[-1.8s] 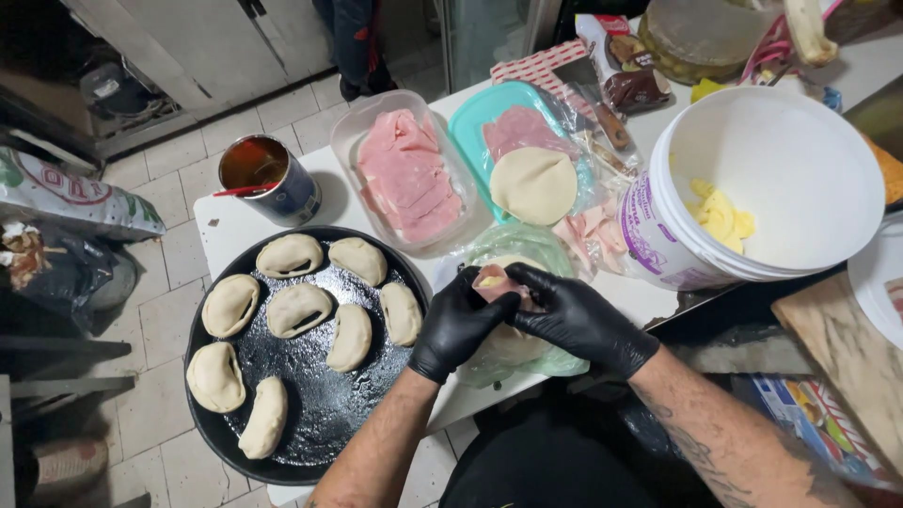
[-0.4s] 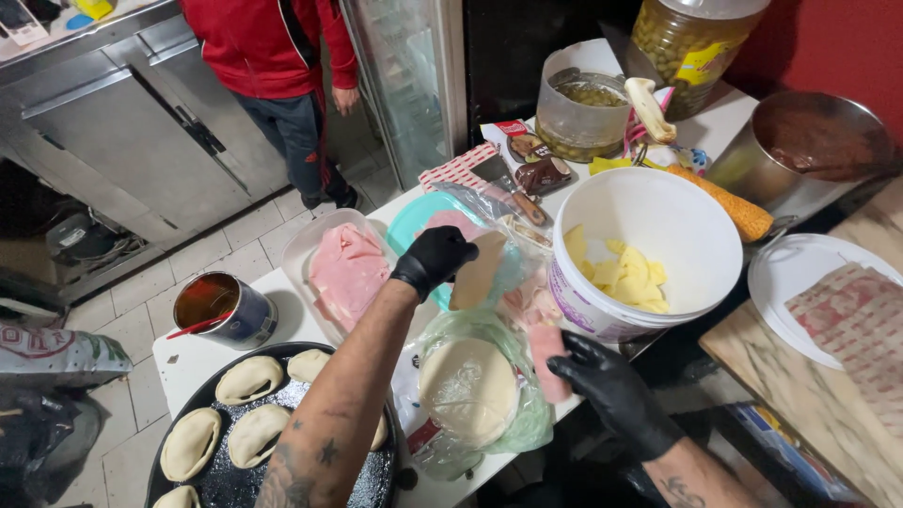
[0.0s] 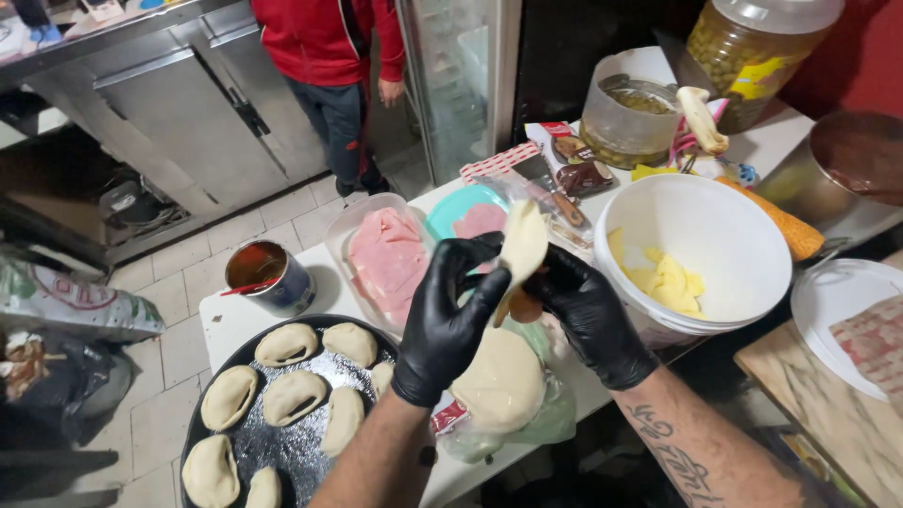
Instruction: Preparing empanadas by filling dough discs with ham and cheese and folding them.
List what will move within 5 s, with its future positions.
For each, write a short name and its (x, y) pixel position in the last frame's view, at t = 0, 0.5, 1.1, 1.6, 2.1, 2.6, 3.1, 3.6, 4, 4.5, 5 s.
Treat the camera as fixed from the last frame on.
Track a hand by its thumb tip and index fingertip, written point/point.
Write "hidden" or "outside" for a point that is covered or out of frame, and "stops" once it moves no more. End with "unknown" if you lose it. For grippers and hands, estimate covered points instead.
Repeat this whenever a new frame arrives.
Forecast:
round empanada dough disc: (522, 247) (430, 353) (442, 376) (432, 403) (428, 393) (437, 383) (457, 364) (477, 381) (481, 375) (488, 373) (490, 374)
ham and cheese roll: (525, 303) (453, 324) (445, 377) (435, 408) (431, 393) (435, 376) (452, 378) (468, 380) hidden hidden hidden
left hand: (500, 275)/(494, 249) (417, 310)/(451, 314) (403, 351)/(428, 339) (405, 376)/(434, 357) (404, 361)/(433, 349) (401, 370)/(434, 351) (461, 379)/(452, 350) (489, 400)/(476, 353) (493, 386)/(484, 362) (487, 376)/(487, 357) (483, 369)/(483, 363)
right hand: (538, 283)/(528, 251) (463, 353)/(462, 307) (484, 358)/(492, 316) (515, 244)/(499, 221) (465, 450)/(435, 390) (463, 432)/(443, 395) (486, 389)/(481, 343) (514, 396)/(496, 377) (504, 385)/(498, 365) (502, 376)/(497, 358) (502, 380)/(502, 358)

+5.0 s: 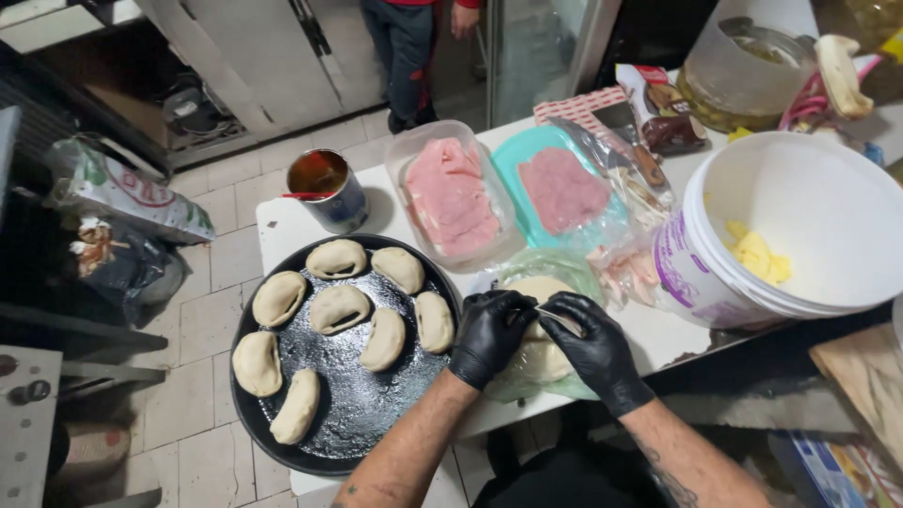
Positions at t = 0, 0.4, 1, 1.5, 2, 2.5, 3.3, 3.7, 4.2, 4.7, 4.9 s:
round empanada dough disc: (538, 319) (549, 325) (545, 319) (558, 321) (557, 317) (557, 321) (549, 317) stops
left hand: (532, 311)/(533, 305) (528, 313)/(526, 307) (535, 311)/(535, 299) (546, 305)/(541, 304) (562, 317)/(557, 296) (556, 312)/(555, 302) (541, 309)/(544, 297) (536, 307)/(538, 293) (542, 308)/(544, 289) (542, 303)/(546, 292) (546, 311)/(543, 292)
right hand: (548, 326)/(551, 306) (564, 340)/(568, 312) (561, 332)/(559, 309) (567, 339)/(577, 309) (561, 331)/(563, 314) (560, 332)/(562, 317) (561, 324)/(571, 311) (557, 324)/(557, 302) stops

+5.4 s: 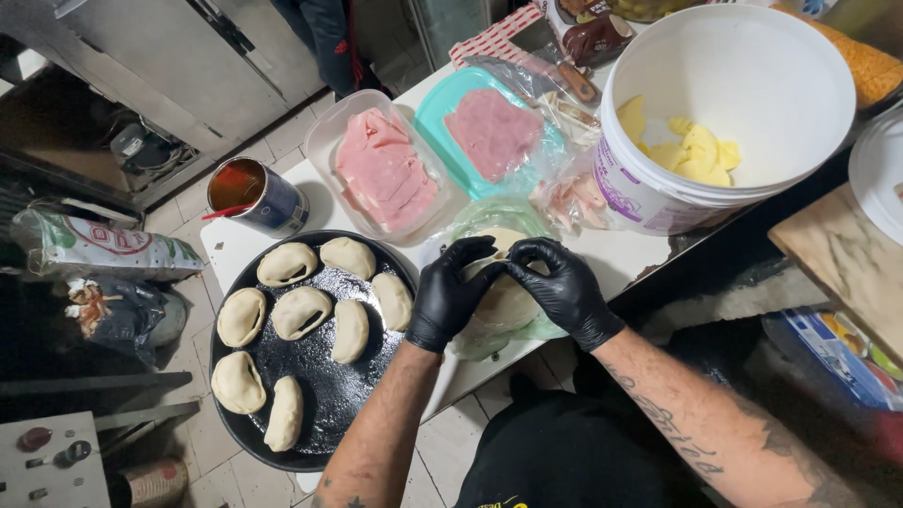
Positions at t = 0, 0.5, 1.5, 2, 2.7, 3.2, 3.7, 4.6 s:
round empanada dough disc: (499, 271) (499, 278) (492, 280) (497, 283) (469, 296) (460, 297) (466, 325) (433, 310)
ham and cheese roll: hidden hidden hidden hidden (469, 291) (462, 292) (466, 305) (438, 308)
left hand: (499, 267)/(490, 243) (493, 266)/(495, 255) (476, 270)/(478, 260) (480, 286)/(481, 279) (495, 315)/(484, 262) (478, 325)/(460, 269) (467, 338)/(461, 287) (454, 319)/(458, 286)
right hand: (512, 270)/(513, 253) (509, 270)/(507, 262) (515, 273)/(513, 259) (492, 304)/(481, 259) (520, 314)/(514, 257) (488, 322)/(466, 281) (485, 337)/(461, 309) (469, 341)/(441, 308)

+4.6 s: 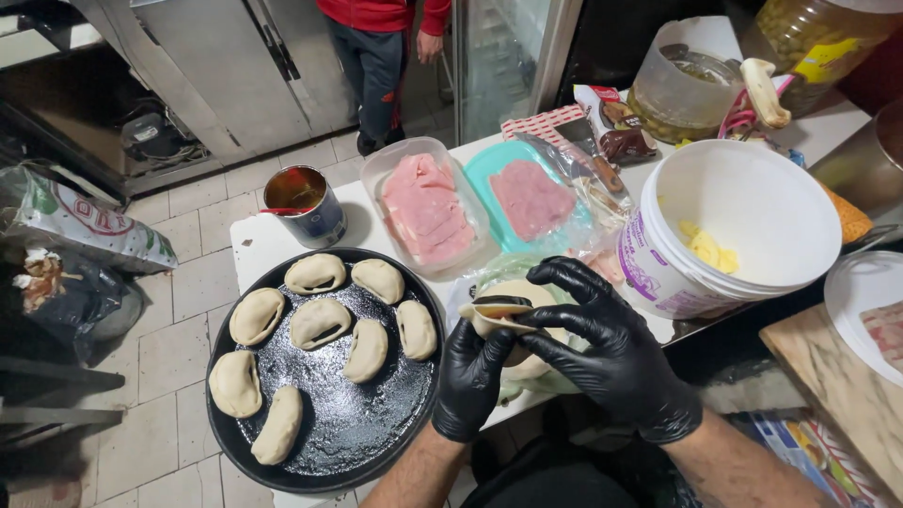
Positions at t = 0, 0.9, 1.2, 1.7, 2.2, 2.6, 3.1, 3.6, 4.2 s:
round empanada dough disc: (498, 319) (495, 338) (505, 345) (508, 363) (495, 340) (489, 328) (486, 336) (466, 320) (488, 310)
ham and cheese roll: (504, 317) (496, 329) (513, 339) hidden hidden hidden hidden hidden hidden
left hand: (510, 333)/(514, 305) (523, 367)/(512, 328) (524, 381)/(521, 332) (534, 393)/(526, 324) (517, 369)/(498, 307) (509, 362)/(493, 299) (507, 373)/(500, 319) (476, 351)/(464, 318) (512, 348)/(501, 299)
right hand: (535, 349)/(522, 313) (540, 357)/(533, 333) (541, 367)/(546, 346) (537, 373)/(535, 359) (534, 372)/(537, 352) (532, 355)/(530, 329) (538, 348)/(532, 334) (521, 369)/(507, 341) (527, 349)/(530, 285)

